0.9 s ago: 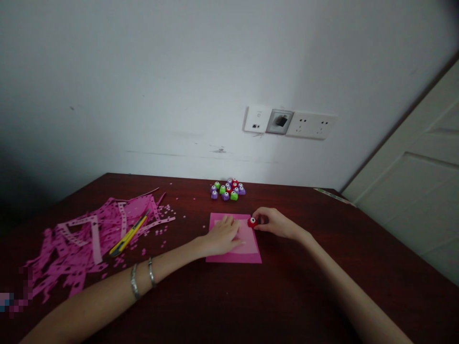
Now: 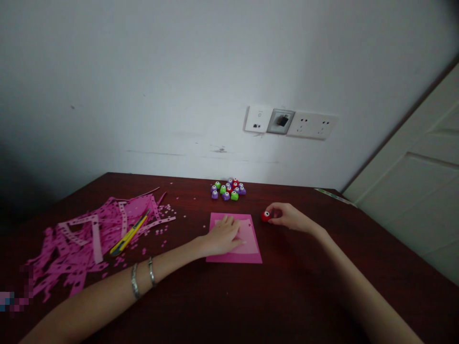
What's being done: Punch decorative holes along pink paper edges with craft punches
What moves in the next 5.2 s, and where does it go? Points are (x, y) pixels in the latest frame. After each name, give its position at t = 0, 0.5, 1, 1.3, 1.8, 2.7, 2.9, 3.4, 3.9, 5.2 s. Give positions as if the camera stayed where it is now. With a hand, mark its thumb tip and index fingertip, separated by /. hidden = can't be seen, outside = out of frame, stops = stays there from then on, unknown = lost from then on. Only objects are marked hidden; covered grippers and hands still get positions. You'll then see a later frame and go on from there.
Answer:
red craft punch: (266, 216) (281, 218) stops
purple craft punch: (214, 195) (214, 195) (214, 195) (214, 195) (214, 195) (217, 196) (228, 203) (242, 220) (255, 218) (257, 225)
left hand: (244, 242)/(238, 234) (243, 242)/(238, 234) (243, 242)/(236, 232) (243, 238)/(237, 231) (214, 197)/(207, 197) (219, 198)/(215, 199) (227, 207)/(225, 206) (238, 225)/(239, 223) (231, 221)/(230, 218) (226, 223)/(230, 218)
right hand: (270, 220)/(267, 217) (284, 222)/(281, 218) (273, 213)/(276, 215) (255, 213)/(258, 219) (254, 213)/(258, 220) (256, 213)/(259, 220) (255, 213)/(258, 219) (247, 227)/(243, 218) (257, 223)/(256, 218) (259, 229)/(258, 225)

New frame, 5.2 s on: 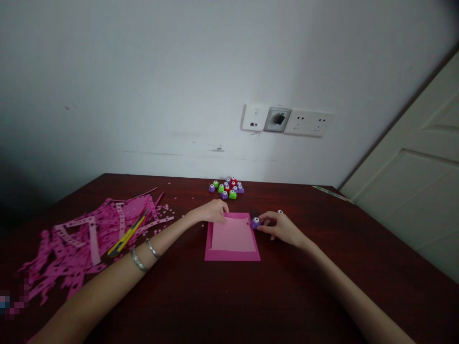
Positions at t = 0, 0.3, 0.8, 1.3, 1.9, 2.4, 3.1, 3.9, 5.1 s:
left hand: (225, 221)/(228, 217) (225, 216)/(226, 219) (223, 215)/(227, 217) (223, 215)/(226, 217) (224, 215)/(227, 216) (224, 215)/(227, 216) (224, 214)/(227, 216) (230, 218)/(230, 210) (249, 253)/(240, 224)

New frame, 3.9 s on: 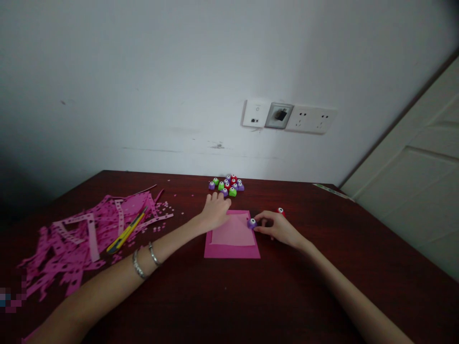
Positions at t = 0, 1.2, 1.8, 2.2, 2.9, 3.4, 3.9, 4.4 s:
left hand: (230, 216)/(230, 207) (249, 251)/(240, 222) (243, 208)/(237, 221) (259, 216)/(246, 228) (261, 221)/(246, 229) (243, 226)/(236, 218) (241, 247)/(233, 226) (240, 248)/(233, 226)
right hand: (254, 228)/(253, 223) (255, 230)/(253, 222) (253, 216)/(261, 234) (248, 221)/(259, 234) (248, 223)/(259, 233) (249, 219)/(262, 229) (254, 230)/(249, 222) (259, 227)/(257, 223)

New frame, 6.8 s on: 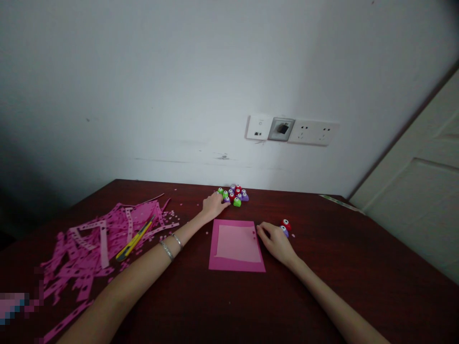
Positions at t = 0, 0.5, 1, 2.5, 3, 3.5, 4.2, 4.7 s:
purple craft punch: (227, 201) (227, 201) (237, 210) (267, 234) (266, 235) (264, 237) stops
left hand: (230, 204)/(222, 203) (230, 204)/(222, 202) (236, 215)/(236, 210) (231, 233)/(232, 225) (230, 234)/(229, 228) (228, 223)/(229, 225) stops
right hand: (260, 228)/(260, 237) (260, 229)/(260, 237) (259, 229)/(258, 237) (270, 239)/(268, 236) (269, 241)/(267, 237) (269, 244)/(265, 237) (266, 243)/(262, 236) (266, 243)/(262, 236)

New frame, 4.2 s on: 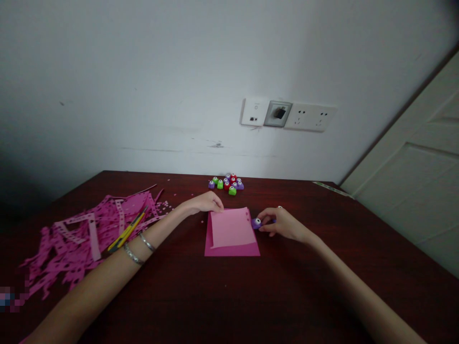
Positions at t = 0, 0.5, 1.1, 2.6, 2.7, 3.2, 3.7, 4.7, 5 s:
purple craft punch: (257, 224) (257, 224) (256, 225) (257, 220) (257, 220) (254, 223) (248, 228) stops
left hand: (222, 212)/(223, 213) (222, 213)/(223, 213) (222, 213)/(224, 214) (224, 211)/(225, 212) (224, 210)/(225, 211) (225, 212)/(225, 213) (223, 216)/(221, 218) (236, 242)/(234, 216) (238, 215)/(231, 216)
right hand: (260, 229)/(257, 223) (260, 229)/(257, 223) (259, 229)/(256, 223) (261, 226)/(258, 220) (261, 227)/(257, 220) (257, 229)/(254, 223) (251, 233)/(249, 226) (252, 235)/(249, 226) (252, 217)/(260, 229)

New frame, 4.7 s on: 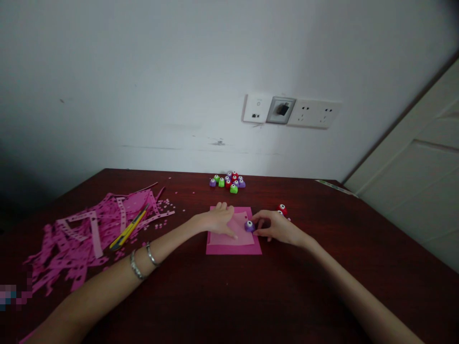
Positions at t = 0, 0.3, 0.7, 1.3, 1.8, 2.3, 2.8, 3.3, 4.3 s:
purple craft punch: (250, 226) (249, 226) (249, 227) (250, 229) (250, 229) (248, 227) (251, 227) (266, 223) hidden
left hand: (238, 240)/(235, 214) (239, 213)/(232, 214) (243, 216)/(235, 226) (257, 225)/(242, 231) (257, 226)/(242, 232) (236, 232)/(231, 223) (234, 235)/(231, 223) (234, 235)/(231, 223) (231, 217)/(228, 215)
right hand: (254, 233)/(250, 224) (254, 215)/(262, 228) (246, 224)/(261, 237) (248, 226)/(256, 238) (248, 226)/(258, 236) (251, 227)/(260, 231) (253, 232)/(250, 226) (271, 228)/(266, 223) (253, 214)/(254, 219)

